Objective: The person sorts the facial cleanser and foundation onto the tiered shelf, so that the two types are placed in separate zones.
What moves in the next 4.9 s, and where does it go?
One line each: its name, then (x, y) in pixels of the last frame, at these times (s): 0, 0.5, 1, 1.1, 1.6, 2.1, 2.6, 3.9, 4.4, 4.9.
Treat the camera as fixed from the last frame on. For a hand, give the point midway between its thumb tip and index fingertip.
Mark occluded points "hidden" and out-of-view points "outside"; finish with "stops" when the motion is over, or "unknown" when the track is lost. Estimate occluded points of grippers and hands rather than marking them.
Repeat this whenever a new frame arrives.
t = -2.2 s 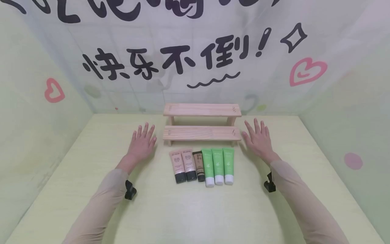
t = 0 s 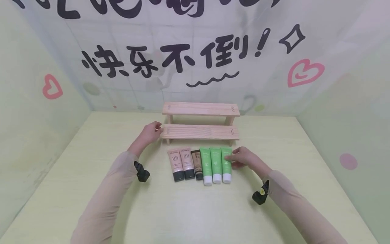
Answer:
green facial cleanser tube: (227, 165) (225, 165) (226, 165) (226, 165) (226, 160) (220, 154) (211, 151) (194, 140) (191, 136) (187, 132)
right hand: (231, 156) (227, 161) (225, 160) (226, 160) (226, 155) (219, 148) (210, 145) (194, 135) (191, 132) (186, 127)

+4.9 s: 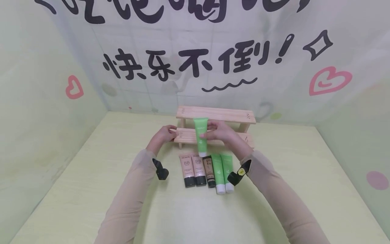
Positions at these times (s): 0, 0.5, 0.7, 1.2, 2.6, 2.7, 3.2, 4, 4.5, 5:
green facial cleanser tube: (202, 137) (201, 129) (200, 126) (197, 118) (192, 98) (192, 97) stops
right hand: (201, 131) (202, 125) (201, 121) (197, 113) (193, 93) (192, 93) (191, 93) (190, 93) (193, 96) (200, 99)

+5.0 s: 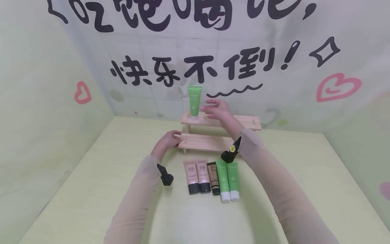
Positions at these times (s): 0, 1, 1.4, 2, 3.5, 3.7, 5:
right hand: (204, 104) (211, 126) (215, 133) (222, 142) (239, 167) (237, 170) (235, 170)

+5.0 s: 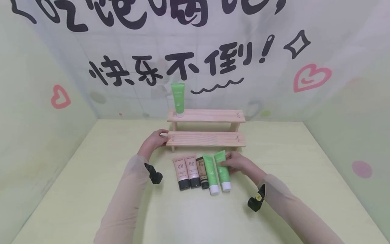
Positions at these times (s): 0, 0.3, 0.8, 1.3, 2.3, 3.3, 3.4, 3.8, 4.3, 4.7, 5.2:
green facial cleanser tube: (223, 170) (225, 170) (221, 167) (219, 163) (216, 153) (211, 137) (211, 136) (210, 132) (208, 126) (209, 119) (210, 110)
right hand: (222, 164) (222, 163) (219, 162) (216, 157) (214, 147) (211, 132) (211, 131) (210, 127) (209, 121) (210, 114) (211, 105)

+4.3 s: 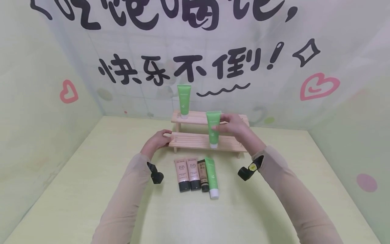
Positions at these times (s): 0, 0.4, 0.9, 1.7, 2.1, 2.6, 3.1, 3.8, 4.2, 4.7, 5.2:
green facial cleanser tube: (213, 129) (214, 122) (216, 113) (216, 105) stops
right hand: (214, 124) (215, 117) (217, 108) (217, 100) (217, 99) (217, 99) (223, 103) (222, 145) (218, 159) (216, 166) (212, 169)

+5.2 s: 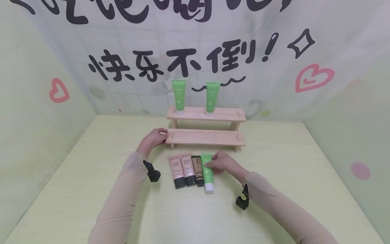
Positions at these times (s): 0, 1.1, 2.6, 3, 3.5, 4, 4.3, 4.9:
green facial cleanser tube: (208, 173) (213, 168) (222, 148) (226, 144) (230, 137) (232, 129) (235, 124) (235, 111)
right hand: (209, 165) (212, 159) (222, 140) (226, 135) (231, 129) (233, 120) (237, 114) (238, 101)

